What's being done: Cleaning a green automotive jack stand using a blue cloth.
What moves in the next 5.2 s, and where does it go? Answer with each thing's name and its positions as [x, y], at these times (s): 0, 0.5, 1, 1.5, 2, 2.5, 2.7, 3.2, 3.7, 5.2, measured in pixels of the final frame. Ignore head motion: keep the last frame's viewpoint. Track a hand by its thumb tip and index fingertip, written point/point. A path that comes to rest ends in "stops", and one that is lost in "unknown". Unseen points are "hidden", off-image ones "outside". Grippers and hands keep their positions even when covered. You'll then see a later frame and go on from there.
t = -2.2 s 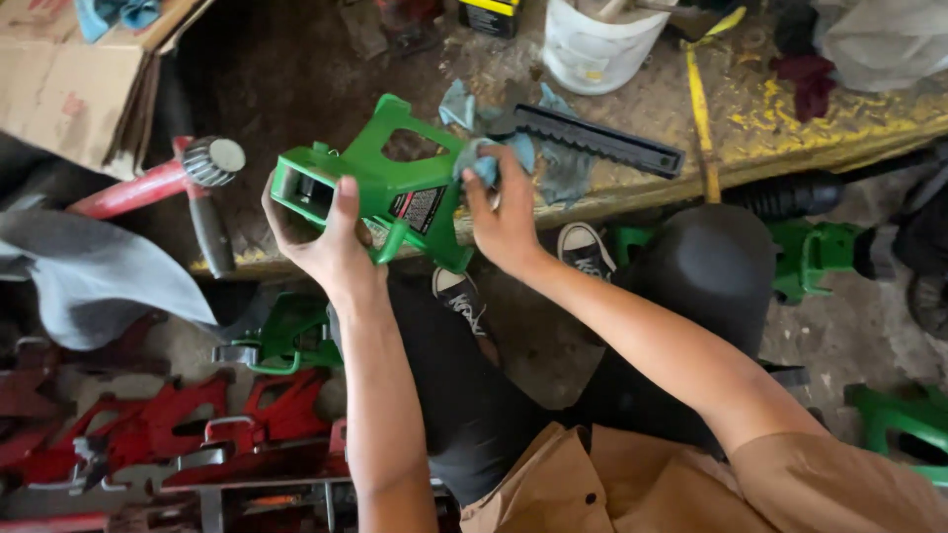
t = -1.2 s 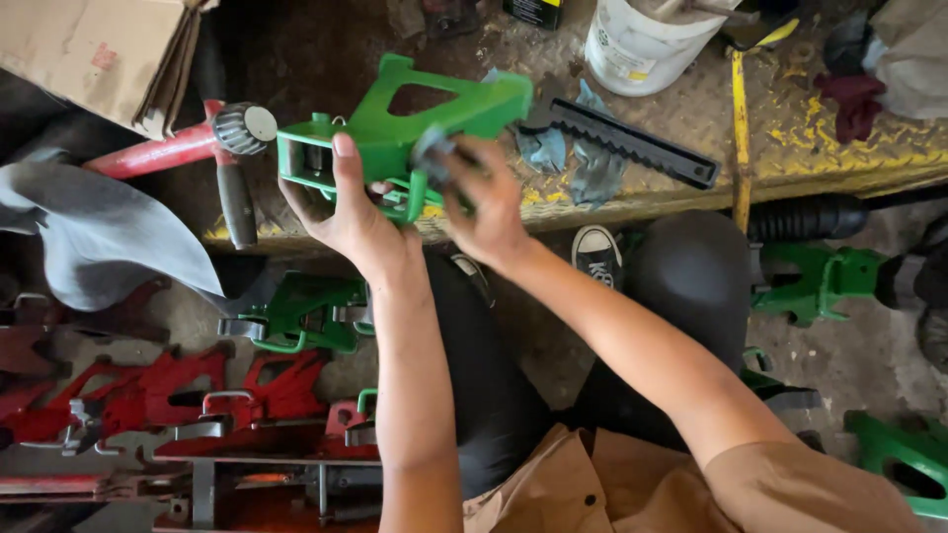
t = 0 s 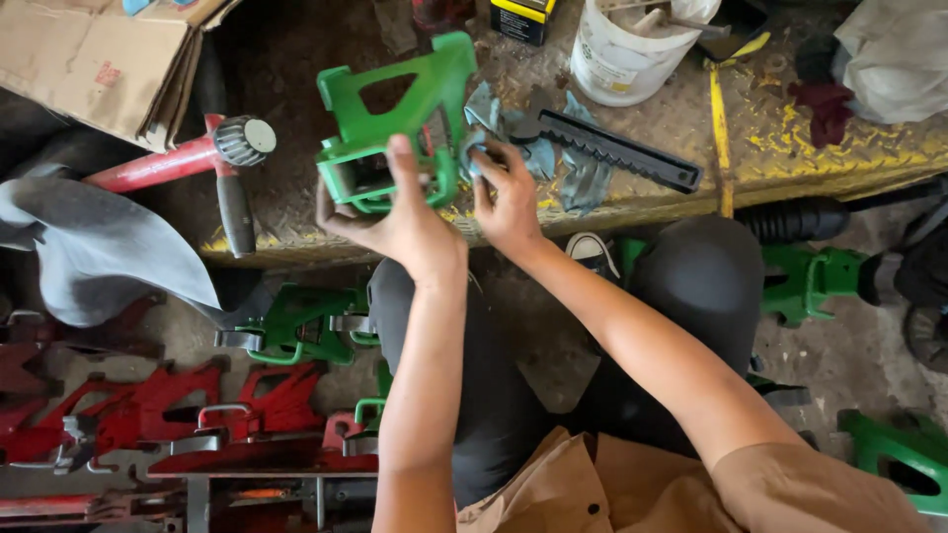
green jack stand: [397, 121] [426, 131] [422, 131] [422, 128] [416, 138] [414, 142] [413, 143] [406, 149] [405, 140] [415, 112]
blue cleaning cloth: [477, 151] [463, 154] [499, 180] [455, 138] [423, 162] [456, 175] [459, 176] [399, 166] [355, 214] [421, 152]
left hand: [397, 149]/[335, 171] [426, 152]/[351, 154] [429, 163]/[353, 153] [381, 192]/[362, 171] [365, 215]/[351, 185] [372, 221]/[355, 192] [371, 223]/[357, 194] [374, 250]/[357, 212] [375, 252]/[355, 215] [395, 160]/[353, 125]
right hand: [478, 176]/[471, 151] [463, 190]/[458, 166] [487, 200]/[500, 176] [462, 183]/[459, 150] [440, 189]/[421, 159] [463, 203]/[463, 171] [460, 201]/[458, 176] [461, 184]/[411, 164] [387, 232]/[372, 223] [412, 158]/[443, 103]

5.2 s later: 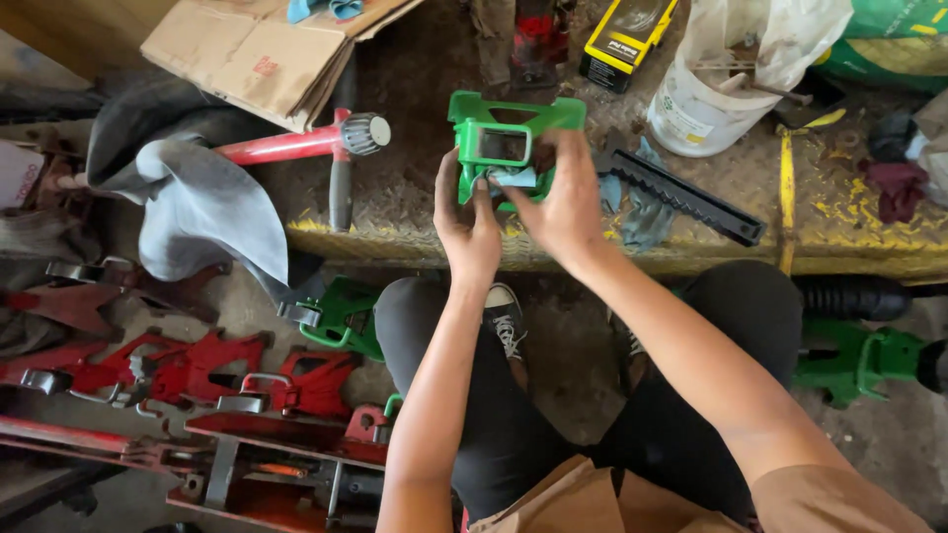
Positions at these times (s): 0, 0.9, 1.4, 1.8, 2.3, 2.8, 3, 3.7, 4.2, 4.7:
green jack stand: [511, 145] [506, 151] [505, 150] [503, 150] [503, 150] [508, 154] [513, 152] [501, 140] [492, 129] [499, 127]
blue cleaning cloth: [511, 178] [510, 189] [500, 180] [441, 179] [458, 193] [472, 173] [476, 175] [457, 181] [488, 141] [491, 134]
left hand: [483, 183]/[455, 148] [476, 190]/[463, 180] [507, 212]/[494, 169] [442, 191]/[428, 170] [437, 199]/[445, 163] [460, 196]/[476, 152] [462, 200]/[475, 160] [470, 172]/[456, 162] [496, 148]/[484, 137] [496, 137]/[486, 127]
right hand: [501, 182]/[540, 140] [517, 204]/[508, 136] [509, 188]/[506, 126] [513, 197]/[504, 125] [509, 208]/[496, 155] [508, 199]/[501, 146] [509, 201]/[503, 145] [499, 145]/[508, 90] [518, 124]/[522, 51] [541, 156]/[542, 129]

